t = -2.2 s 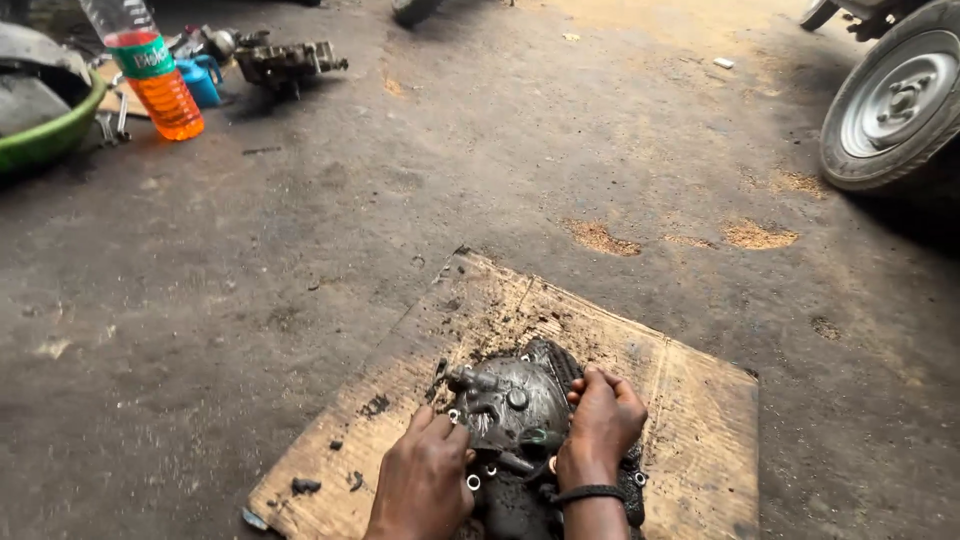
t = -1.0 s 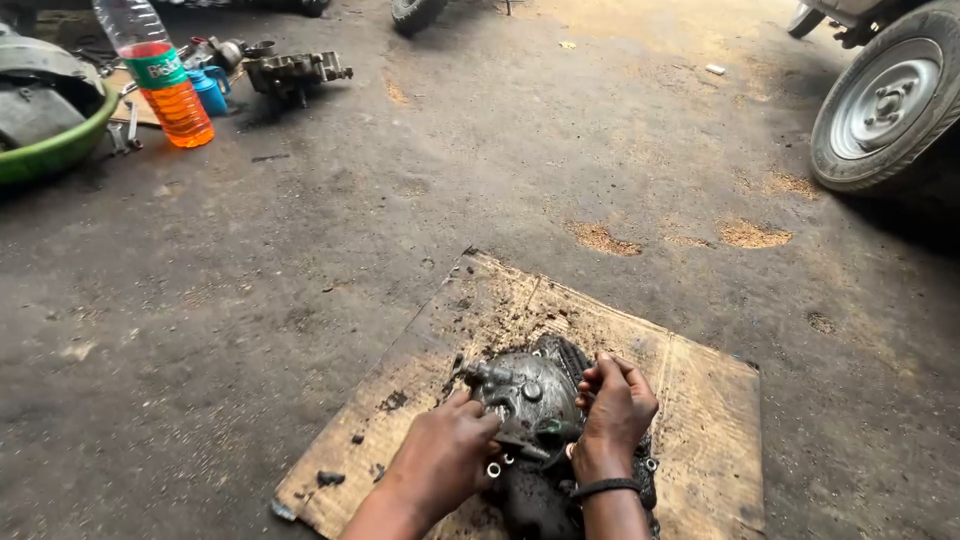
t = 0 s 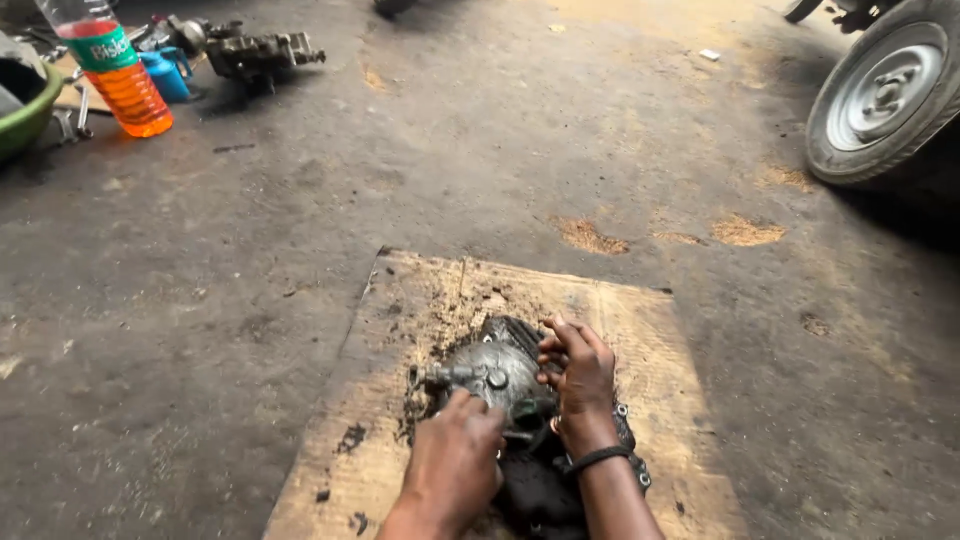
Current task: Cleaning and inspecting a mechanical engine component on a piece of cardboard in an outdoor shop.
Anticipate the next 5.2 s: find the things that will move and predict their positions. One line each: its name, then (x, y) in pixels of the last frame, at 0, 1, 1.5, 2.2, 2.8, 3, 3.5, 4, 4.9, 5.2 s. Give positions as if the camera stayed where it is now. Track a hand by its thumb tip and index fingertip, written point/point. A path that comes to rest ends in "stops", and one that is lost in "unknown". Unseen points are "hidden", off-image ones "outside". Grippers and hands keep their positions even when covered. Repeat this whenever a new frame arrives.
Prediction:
greasy metal engine cover: (521, 423) (522, 426) (528, 428) (539, 433) (532, 427) (531, 420) (538, 427) (534, 436) stops
left hand: (489, 448)/(495, 431) (461, 440)/(454, 436) (453, 457)/(445, 460) (463, 443)/(441, 444) (464, 431)/(442, 426) (468, 436)/(456, 436) (460, 434)/(445, 432) (506, 444)/(476, 428) (468, 425)/(451, 419) (474, 415)/(455, 409)
right hand: (563, 321)/(547, 326) (551, 328)/(540, 329) (524, 347)/(513, 351) (530, 345)/(531, 354) (532, 341)/(532, 351) (531, 336)/(531, 345) (536, 338)/(534, 352) (529, 344)/(536, 364) stops

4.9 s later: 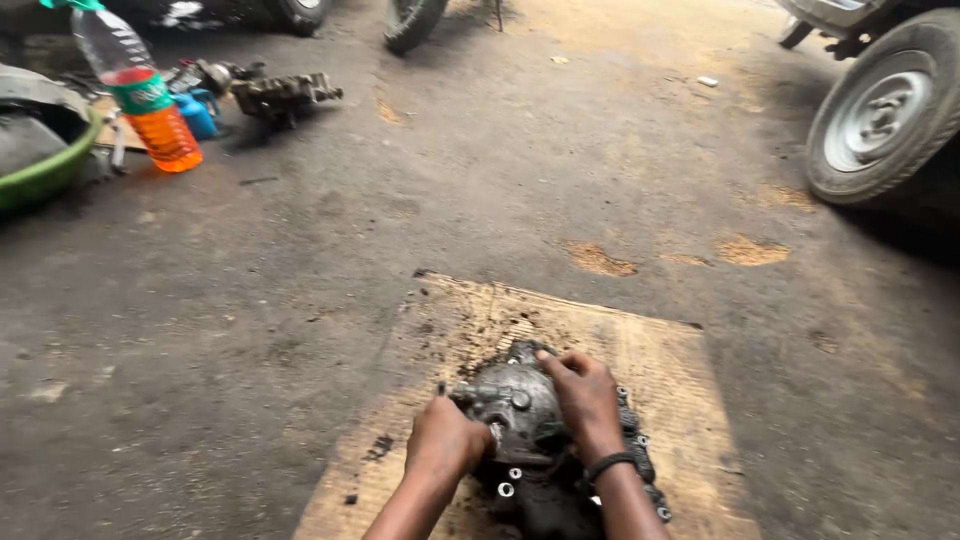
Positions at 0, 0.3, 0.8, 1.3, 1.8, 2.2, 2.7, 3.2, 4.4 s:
left hand: (484, 440)/(467, 434) (489, 430)/(471, 424) (498, 435)/(487, 432) (490, 430)/(480, 438) (497, 428)/(485, 425) (511, 439)/(492, 441) (504, 444)/(488, 439) (528, 437)/(505, 431) (481, 455)/(467, 469)

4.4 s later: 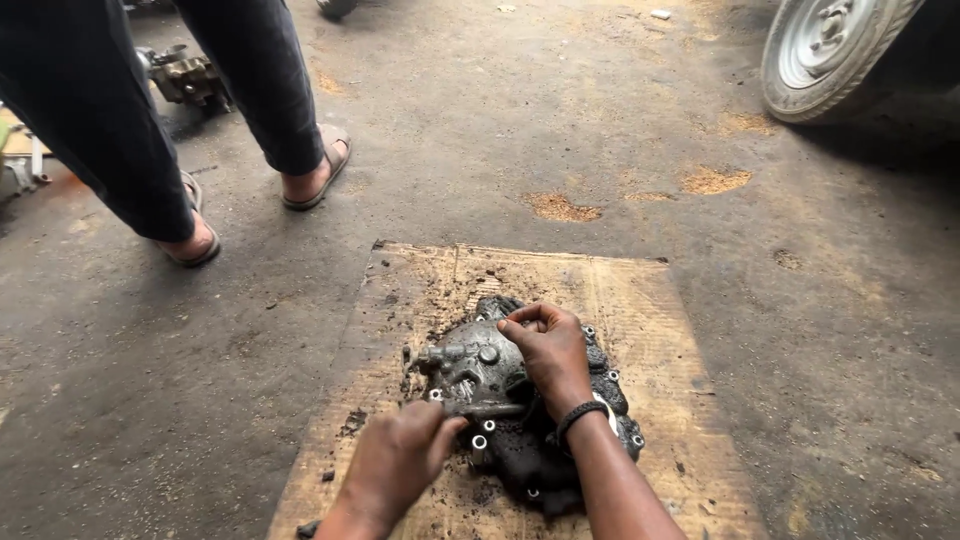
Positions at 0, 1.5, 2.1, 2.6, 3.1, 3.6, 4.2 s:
left hand: (452, 417)/(440, 433) (459, 405)/(461, 414) (448, 411)/(450, 417) (477, 430)/(471, 435) (450, 438)/(444, 432) (435, 440)/(438, 449) (417, 397)/(425, 406)

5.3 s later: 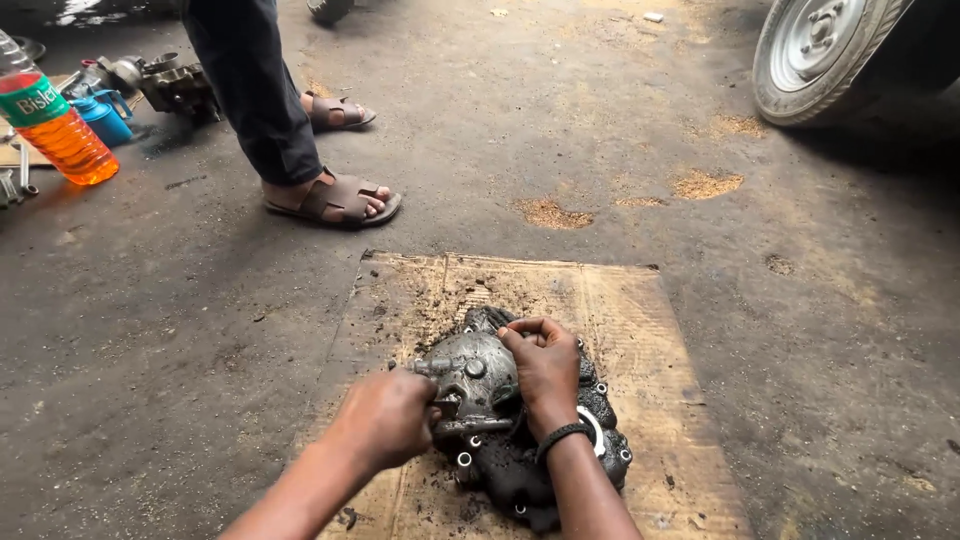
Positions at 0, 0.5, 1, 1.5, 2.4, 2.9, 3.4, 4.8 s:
left hand: (417, 413)/(423, 419) (430, 421)/(433, 420) (468, 441)/(466, 437) (439, 424)/(444, 428) (418, 396)/(417, 402) (446, 411)/(443, 422) (436, 412)/(440, 413) (432, 394)/(440, 393)
right hand: (499, 333)/(506, 331) (501, 332)/(507, 329) (505, 330)/(510, 328) (509, 331)/(514, 330) stops

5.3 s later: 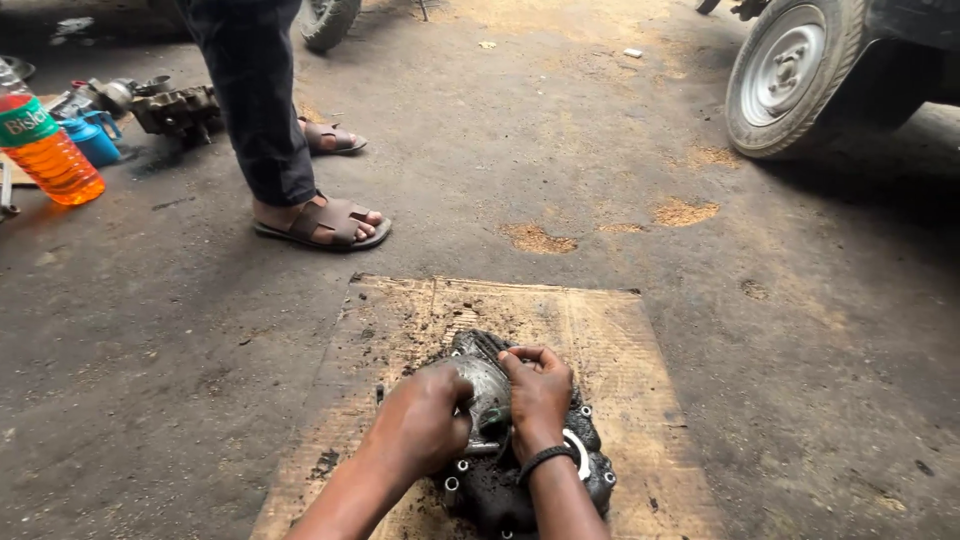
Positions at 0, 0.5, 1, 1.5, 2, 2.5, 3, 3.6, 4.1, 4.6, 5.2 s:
small flat metal scraper blade: (459, 408) (450, 388) (433, 419) (431, 430) (430, 397) (440, 396) (450, 396) (455, 389) (458, 383) (452, 409) (410, 407)
left hand: (449, 415)/(459, 422) (454, 407)/(463, 406) (441, 427)/(444, 425) (439, 428)/(436, 429) (435, 396)/(439, 416) (453, 429)/(461, 430) (462, 404)/(463, 410) (465, 425)/(476, 404) (459, 400)/(463, 396) (450, 423)/(451, 425) (420, 420)/(427, 417)
right hand: (503, 360)/(511, 357) (505, 361)/(513, 358) (507, 356)/(514, 355) (510, 356)/(516, 355) (510, 356)/(518, 358) (514, 358)/(520, 360) (517, 357)/(526, 358) (525, 358)/(535, 359) (523, 358)/(529, 357) stops

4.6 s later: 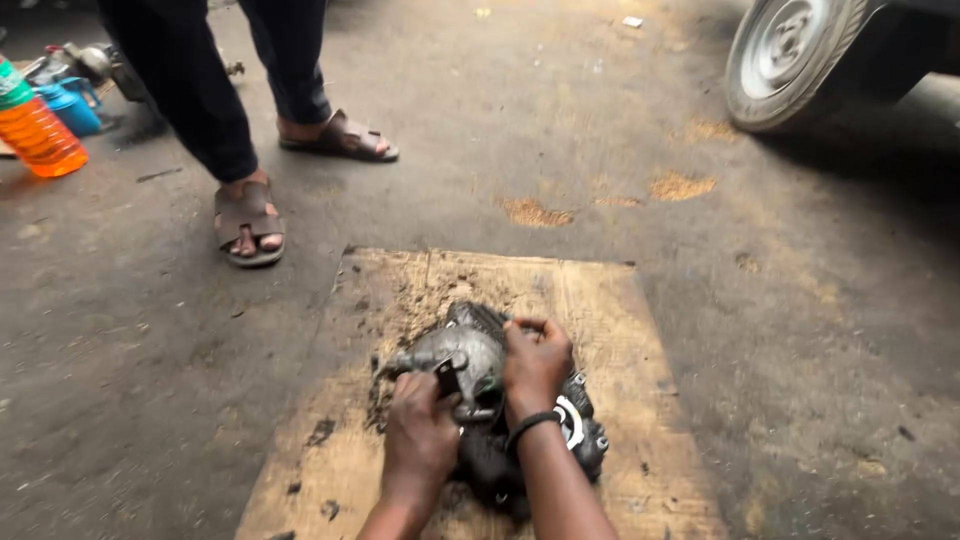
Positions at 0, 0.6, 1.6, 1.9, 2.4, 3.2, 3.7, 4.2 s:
small flat metal scraper blade: (446, 378) (403, 376) hidden hidden (417, 431) hidden hidden (446, 438)
left hand: (443, 392)/(444, 394) (413, 388)/(419, 386) (489, 420)/(486, 418) (458, 408)/(458, 418) (431, 418)/(423, 401) (472, 455)/(474, 424) (491, 470)/(482, 447) (435, 448)/(440, 442)
right hand: (512, 327)/(519, 327) (514, 329)/(520, 330) (483, 344)/(488, 342) (481, 343)/(486, 342) (482, 341)/(490, 340) (572, 312)/(577, 315) (515, 328)/(520, 322) (503, 325)/(507, 321)

